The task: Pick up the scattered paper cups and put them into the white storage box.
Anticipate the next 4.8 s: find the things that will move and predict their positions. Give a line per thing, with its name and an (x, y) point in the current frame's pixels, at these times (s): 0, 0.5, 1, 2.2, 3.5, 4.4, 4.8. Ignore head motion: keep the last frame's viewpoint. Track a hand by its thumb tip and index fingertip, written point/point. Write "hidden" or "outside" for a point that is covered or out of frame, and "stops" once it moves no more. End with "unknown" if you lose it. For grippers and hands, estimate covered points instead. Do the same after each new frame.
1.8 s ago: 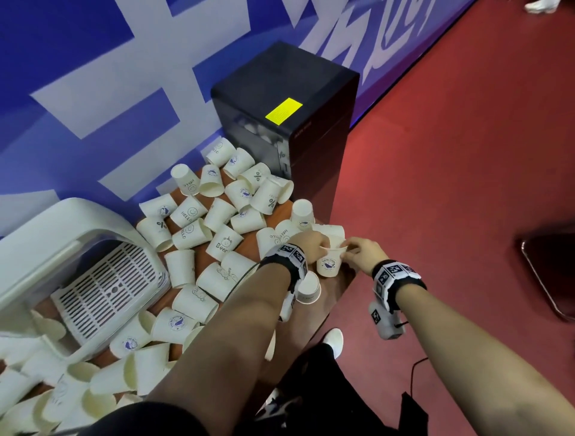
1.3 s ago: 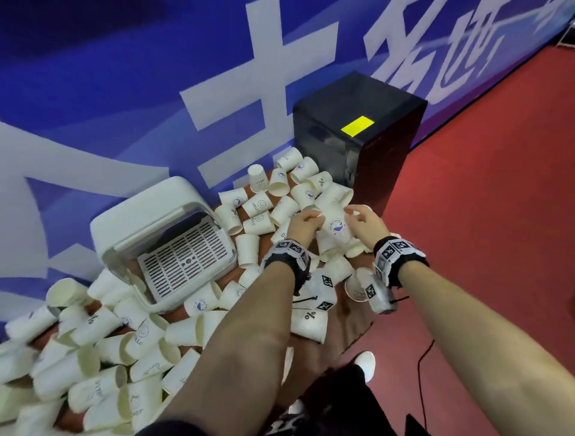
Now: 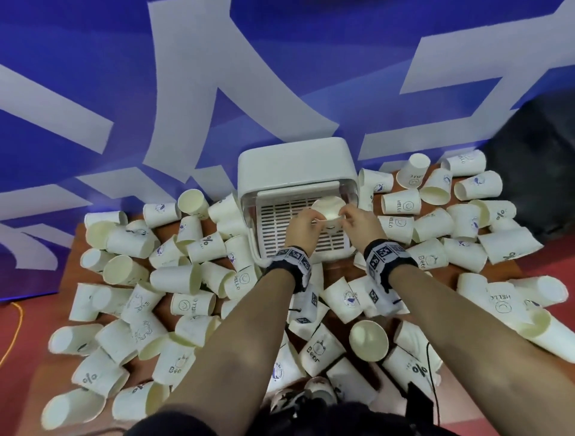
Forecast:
white paper cup with percent sign: (553, 334) (553, 334) (553, 334) (544, 333) (454, 291) (298, 224) (277, 222)
left hand: (322, 222)/(323, 221) (315, 227)/(323, 216) (333, 255)/(344, 244) (547, 317)/(539, 324) (438, 285)/(443, 285) (286, 236)/(285, 235) (263, 231)/(267, 229)
right hand: (343, 219)/(340, 217) (350, 222)/(342, 213) (379, 256)/(370, 246) outside (498, 309)/(489, 306) (309, 240)/(304, 210) (292, 234)/(281, 209)

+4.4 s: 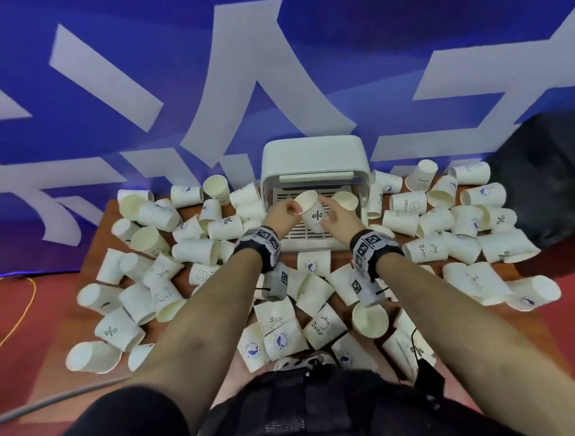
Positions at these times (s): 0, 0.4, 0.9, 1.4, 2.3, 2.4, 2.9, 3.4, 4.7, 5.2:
white paper cup with percent sign: (311, 210) (291, 209) (285, 202) stops
white paper cup with small print: (534, 292) (534, 292) (534, 292) (534, 292) (534, 292) (534, 292) (528, 289) (552, 271) (353, 218) (342, 199)
left hand: (301, 217)/(300, 215) (279, 214)/(283, 212) (277, 222)/(283, 214) (345, 229)/(352, 221) (537, 286)/(537, 275) (538, 288)/(536, 276) (552, 297)/(527, 283) (568, 284)/(548, 258) (359, 235)/(342, 203) (339, 210)/(329, 191)
right hand: (321, 221)/(318, 195) (305, 218)/(297, 196) (309, 223)/(299, 205) (384, 241)/(377, 228) (568, 310)/(571, 292) (559, 305)/(565, 290) (537, 298)/(538, 287) (574, 278)/outside (371, 221)/(365, 213) (357, 213)/(352, 211)

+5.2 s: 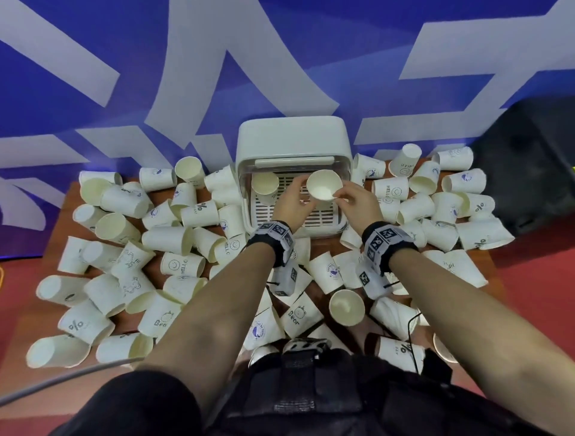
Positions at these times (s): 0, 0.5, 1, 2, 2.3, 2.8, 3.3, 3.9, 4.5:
white paper cup with percent sign: (481, 234) (481, 234) (481, 234) (481, 234) (481, 234) (481, 234) (481, 232) (499, 217) (425, 219)
left hand: (320, 199)/(310, 178) (325, 201)/(314, 178) (326, 202)/(317, 179) (340, 214)/(343, 200) (395, 226)/(401, 215) (466, 236)/(467, 222) (470, 236)/(458, 218) (473, 221)/(469, 206) (408, 221)/(399, 211)
right hand: (338, 201)/(334, 200) (337, 201)/(333, 199) (336, 197)/(333, 183) (378, 221)/(373, 210) (440, 232)/(434, 221) (510, 242)/(507, 230) (500, 238)/(497, 229) (515, 221)/(520, 222) (437, 235)/(440, 222)

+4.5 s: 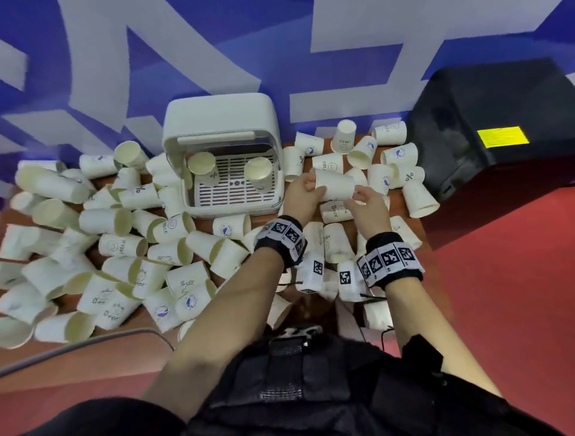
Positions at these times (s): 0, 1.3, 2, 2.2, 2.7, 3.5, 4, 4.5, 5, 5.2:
white paper cup with percent sign: (335, 185) (203, 168) (201, 165) (206, 168) stops
left hand: (321, 189)/(316, 180) (193, 187)/(201, 182) (197, 180)/(201, 175) (198, 183)/(204, 176) (192, 182)/(197, 168) (306, 185)/(318, 182) (389, 188)/(396, 185) (419, 207)/(415, 187) (416, 199)/(414, 187) (420, 193)/(415, 184)
right hand: (347, 200)/(353, 188) (209, 173)/(207, 155) (207, 169)/(205, 154) (217, 178)/(210, 162) (217, 174)/(211, 162) (346, 191)/(341, 184) (429, 186)/(423, 179) (441, 206)/(435, 197) (426, 193)/(423, 195) (421, 189)/(418, 189)

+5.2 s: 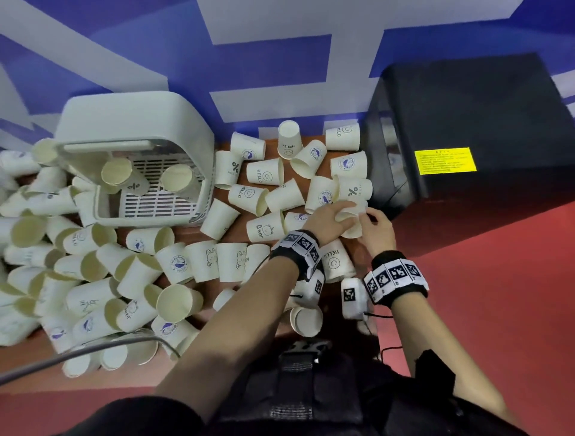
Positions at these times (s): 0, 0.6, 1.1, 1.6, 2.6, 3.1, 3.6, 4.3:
white paper cup: (351, 218) (266, 182) (181, 184) (176, 186) (180, 178) stops
white paper cup with percent sign: (353, 189) (353, 189) (353, 189) (353, 189) (353, 189) (353, 189) (353, 189) (341, 184)
left hand: (353, 219)/(352, 205) (259, 195)/(252, 183) (168, 197)/(164, 191) (147, 179)/(157, 176) (156, 178)/(157, 171) (230, 191)/(237, 186) (306, 185)/(311, 181) (339, 190)/(334, 172)
right hand: (357, 213)/(359, 210) (266, 195)/(274, 178) (177, 194)/(187, 176) (170, 175)/(173, 175) (185, 188)/(186, 178) (264, 197)/(263, 190) (344, 192)/(345, 179) (347, 189)/(349, 181)

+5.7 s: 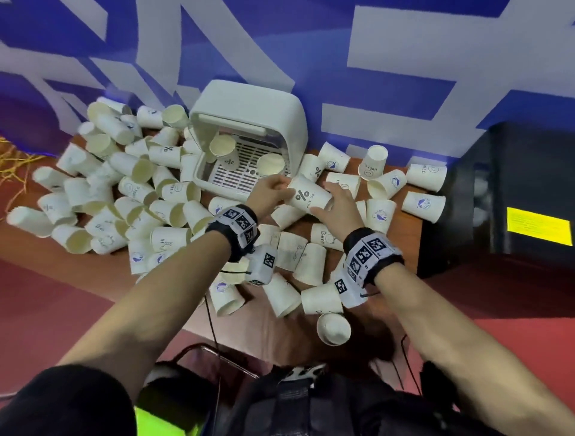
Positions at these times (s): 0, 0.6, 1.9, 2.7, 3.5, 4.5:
white paper cup with percent sign: (308, 194) (212, 163) (215, 146) (218, 150) stops
left hand: (293, 194)/(294, 186) (205, 170)/(203, 169) (209, 161)/(211, 160) (210, 170)/(218, 159) (276, 164)/(289, 159) (399, 203)/(405, 192)
right hand: (312, 208)/(323, 184) (223, 174)/(213, 144) (236, 169)/(224, 152) (234, 174)/(227, 153) (307, 179)/(304, 170) (416, 217)/(427, 203)

